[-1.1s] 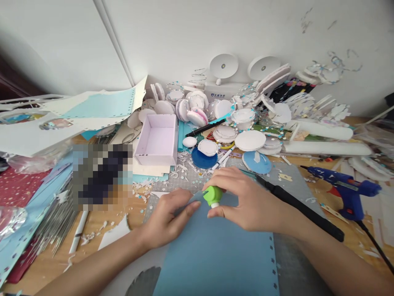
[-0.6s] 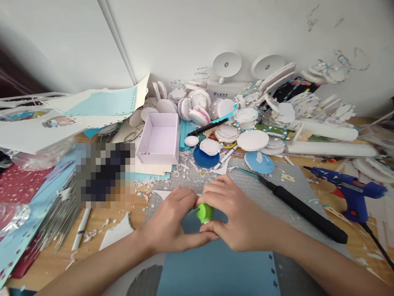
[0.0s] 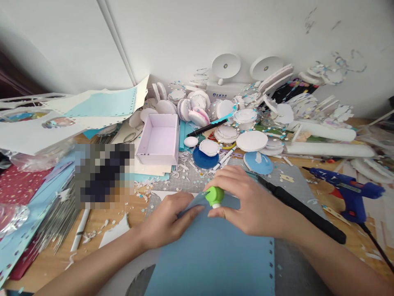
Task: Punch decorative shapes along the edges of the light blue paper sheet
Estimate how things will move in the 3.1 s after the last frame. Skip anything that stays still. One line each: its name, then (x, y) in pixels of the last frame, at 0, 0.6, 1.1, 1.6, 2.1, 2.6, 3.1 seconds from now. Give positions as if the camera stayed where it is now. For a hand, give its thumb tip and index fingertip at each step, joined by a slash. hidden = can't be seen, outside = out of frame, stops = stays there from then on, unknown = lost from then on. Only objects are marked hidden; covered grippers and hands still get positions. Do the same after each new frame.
green craft punch: (215, 196) (205, 213) (209, 198) (212, 205) (212, 201) (217, 197) (212, 190)
light blue paper sheet: (214, 253) (210, 264) (206, 254) (205, 256) (204, 254) (201, 253) (199, 264)
left hand: (200, 208)/(195, 219) (212, 234)/(207, 210) (200, 206)/(200, 213) (209, 230)/(208, 199) (196, 201)/(204, 198) (192, 197)/(199, 201) (217, 205)/(202, 194)
right hand: (210, 208)/(213, 200) (207, 218)/(208, 219) (206, 210)/(209, 201) (209, 213)/(213, 210) (208, 209)/(210, 202) (211, 208)/(216, 202) (215, 196)/(214, 193)

